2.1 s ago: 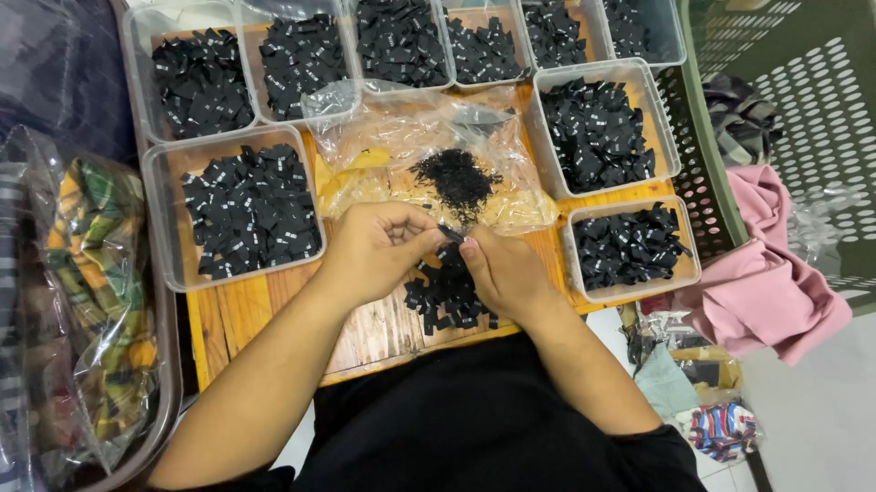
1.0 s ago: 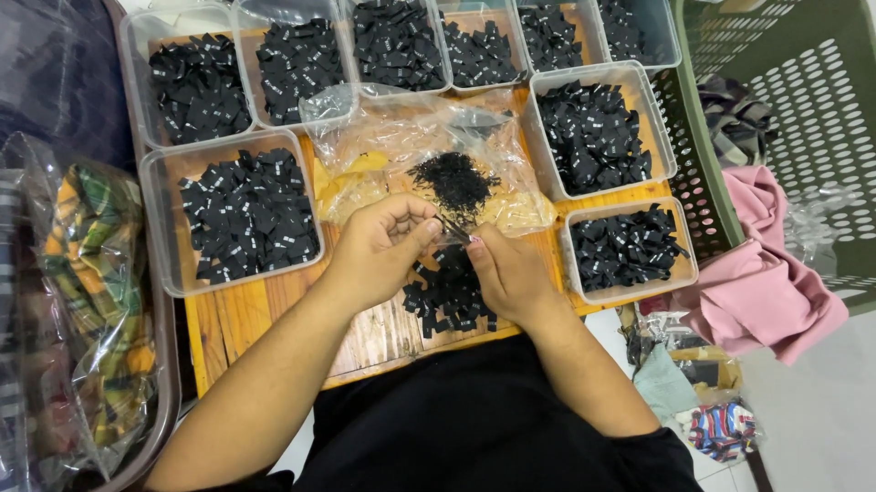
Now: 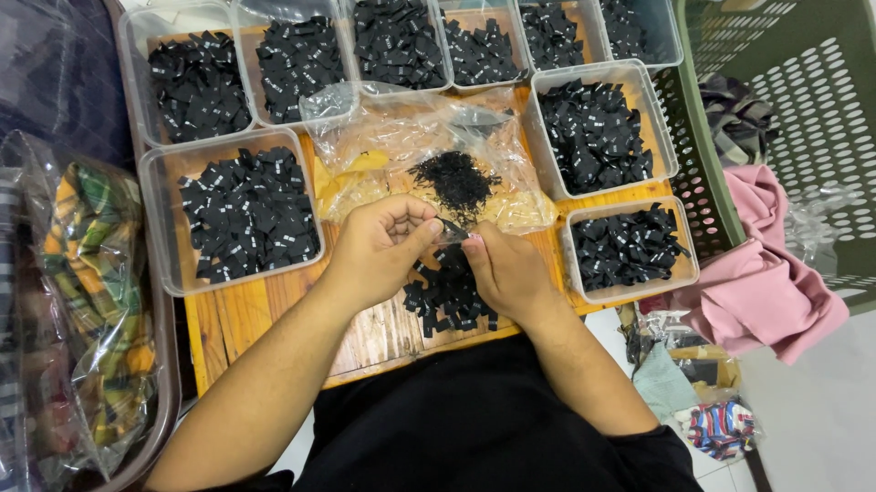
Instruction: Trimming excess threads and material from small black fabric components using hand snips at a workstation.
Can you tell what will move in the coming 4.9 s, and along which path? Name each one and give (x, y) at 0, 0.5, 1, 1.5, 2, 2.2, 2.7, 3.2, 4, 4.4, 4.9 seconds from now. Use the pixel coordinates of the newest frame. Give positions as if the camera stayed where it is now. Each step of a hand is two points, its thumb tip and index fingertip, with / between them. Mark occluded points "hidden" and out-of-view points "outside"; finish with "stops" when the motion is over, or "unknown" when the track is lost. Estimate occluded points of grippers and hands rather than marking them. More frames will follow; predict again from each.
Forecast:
pink-handled thread snips: (469, 238) (472, 239) (470, 241) (486, 226) (488, 227) (487, 227) (482, 230) (467, 242) stops
small black fabric label: (446, 223) (449, 227) (448, 230) (442, 222) (434, 221) (428, 216) (439, 224) (436, 221) (442, 224) stops
left hand: (437, 226)/(441, 225) (442, 227)/(443, 225) (441, 231)/(444, 227) (435, 226)/(445, 209) (432, 223)/(432, 211) (426, 222)/(429, 206) (434, 228)/(432, 219) (430, 220)/(422, 196) (435, 226)/(424, 204) stops
right hand: (469, 243)/(475, 252) (473, 244)/(474, 252) (474, 245)/(477, 258) (486, 230)/(481, 244) (492, 230)/(481, 243) (490, 229)/(478, 245) (487, 231)/(476, 247) (467, 247)/(464, 249) stops

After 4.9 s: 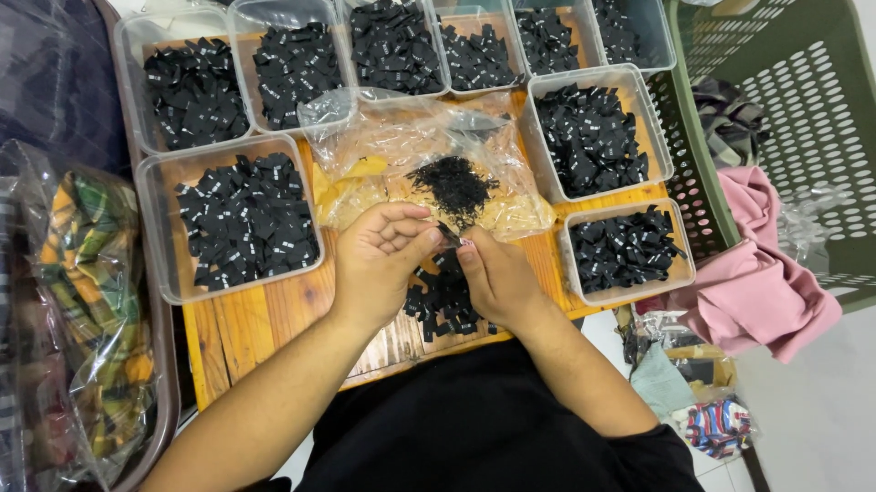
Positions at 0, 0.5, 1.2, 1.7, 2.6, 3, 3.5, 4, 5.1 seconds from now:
pink-handled thread snips: (463, 245) (461, 242) (461, 238) (462, 236) (490, 227) (496, 234) (499, 237) (483, 243) (451, 248)
small black fabric label: (443, 230) (442, 226) (443, 223) (444, 221) (442, 220) (440, 223) (436, 217) (418, 215) (334, 183)
left hand: (437, 232)/(426, 212) (437, 227)/(428, 207) (440, 223)/(428, 205) (440, 221)/(430, 204) (431, 226)/(433, 203) (432, 233)/(431, 211) (428, 228)/(422, 203) (401, 225)/(394, 195) (319, 193)/(312, 166)
right hand: (464, 248)/(459, 254) (460, 245)/(459, 254) (461, 238)/(462, 255) (461, 236)/(462, 253) (489, 225)/(481, 215) (474, 225)/(482, 191) (463, 232)/(479, 202) (461, 252)/(462, 222) (449, 269)/(432, 215)

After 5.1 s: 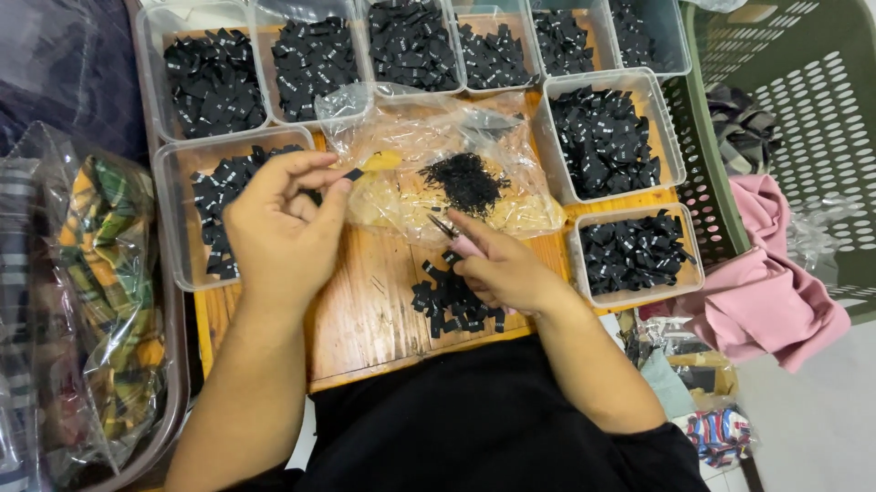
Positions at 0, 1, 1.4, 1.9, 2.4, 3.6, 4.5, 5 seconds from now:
pink-handled thread snips: (463, 245) (498, 246) (500, 249) (514, 248) (508, 255) (503, 263) (514, 249) (503, 237)
small black fabric label: hidden hidden hidden hidden hidden (462, 267) (469, 250) (463, 231)
left hand: (336, 185)/(331, 157) (261, 198)/(281, 180) (271, 209)/(286, 171) (341, 218)/(351, 182) (418, 278)/(427, 271) (456, 275)/(460, 275) (461, 254)/(463, 241) (457, 238)/(460, 227)
right hand: (460, 265)/(444, 212) (493, 256)/(472, 220) (494, 265)/(470, 227) (493, 261)/(491, 247) (496, 270)/(490, 252) (471, 277)/(469, 270) (478, 256)/(475, 245) (504, 233)/(477, 239)

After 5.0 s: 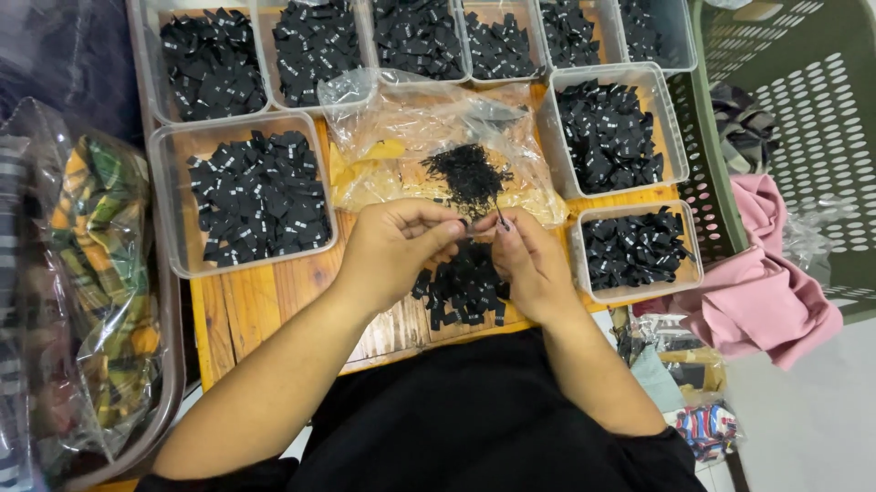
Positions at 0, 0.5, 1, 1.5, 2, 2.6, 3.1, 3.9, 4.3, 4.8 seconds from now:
pink-handled thread snips: (505, 230) (481, 238) (477, 237) (476, 237) (473, 234) (471, 228) (486, 222) (500, 225) stops
small black fabric label: (465, 223) (462, 221) (461, 220) (460, 219) (459, 217) (456, 210) (457, 205) (450, 209) (457, 202) (450, 197)
left hand: (459, 229)/(462, 218) (453, 221)/(457, 215) (454, 219)/(457, 215) (455, 221)/(457, 216) (454, 219)/(456, 214) (450, 211)/(451, 209) (449, 207)/(452, 204) (436, 201)/(456, 200) (453, 213)/(457, 195) (448, 203)/(450, 192)
right hand: (506, 226)/(479, 231) (483, 238)/(473, 247) (477, 240)/(470, 244) (477, 239)/(471, 244) (475, 237)/(472, 247) (474, 231)/(476, 247) (491, 218)/(490, 245) (506, 224)/(492, 254) (508, 224)/(495, 251) (501, 220)/(485, 246)

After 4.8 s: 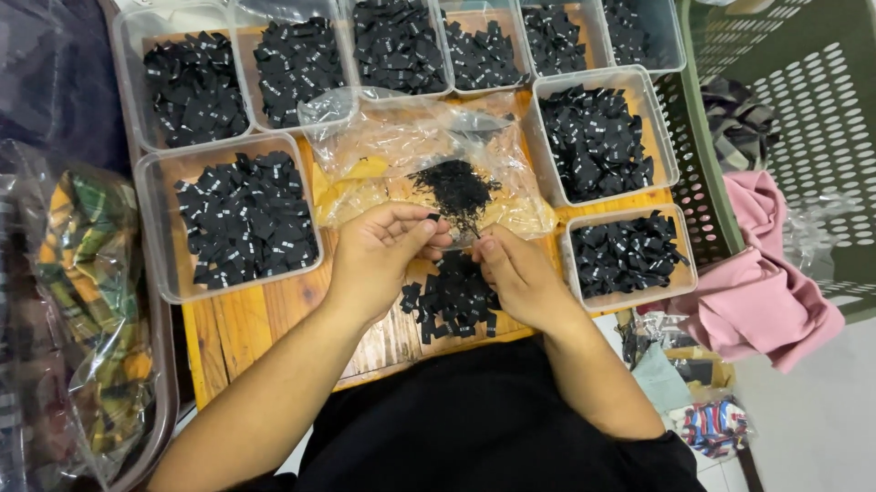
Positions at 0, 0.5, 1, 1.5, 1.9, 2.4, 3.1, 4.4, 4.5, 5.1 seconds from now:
pink-handled thread snips: (482, 242) (486, 247) (480, 253) (465, 251) (461, 252) (462, 250) (460, 247) (486, 231) (492, 234) (485, 255)
small black fabric label: (434, 217) (425, 222) (430, 226) (432, 223) (438, 231) (442, 233) (442, 232) (432, 225) (430, 223) (298, 191)
left hand: (432, 224)/(434, 212) (424, 230)/(421, 212) (429, 230)/(424, 218) (423, 226)/(426, 215) (428, 233)/(435, 228) (432, 236)/(439, 231) (432, 233)/(437, 230) (415, 218)/(434, 216) (407, 216)/(433, 213) (285, 200)/(289, 184)
right hand: (486, 238)/(472, 263) (494, 245)/(475, 266) (490, 251)/(469, 272) (463, 257)/(462, 258) (455, 259)/(462, 254) (457, 254)/(462, 255) (458, 251)/(461, 255) (495, 234)/(474, 257) (503, 230)/(476, 246) (472, 261)/(461, 256)

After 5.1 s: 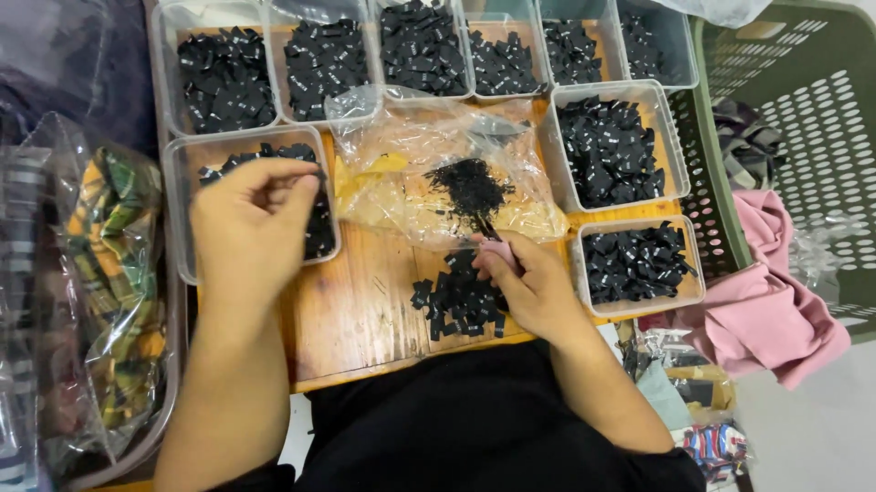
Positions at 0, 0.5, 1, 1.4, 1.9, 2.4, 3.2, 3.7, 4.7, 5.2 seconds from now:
pink-handled thread snips: (498, 250) (500, 256) (481, 260) (470, 261) stops
left hand: (308, 183)/(313, 167) (280, 192)/(289, 175) (458, 253)/(457, 232) (458, 236)/(460, 238) (459, 238)/(461, 244) (462, 244)/(460, 224) (493, 267)/(473, 219) (468, 252)/(454, 205) (465, 250)/(456, 222) (480, 265)/(462, 224)
right hand: (485, 255)/(474, 249) (494, 257)/(476, 260) (482, 263)/(464, 271) (461, 271)/(454, 282) (460, 266)/(462, 283) (460, 273)/(465, 255) (465, 265)/(457, 268) (471, 260)/(458, 251) (467, 266)/(463, 244) (464, 268)/(468, 244)

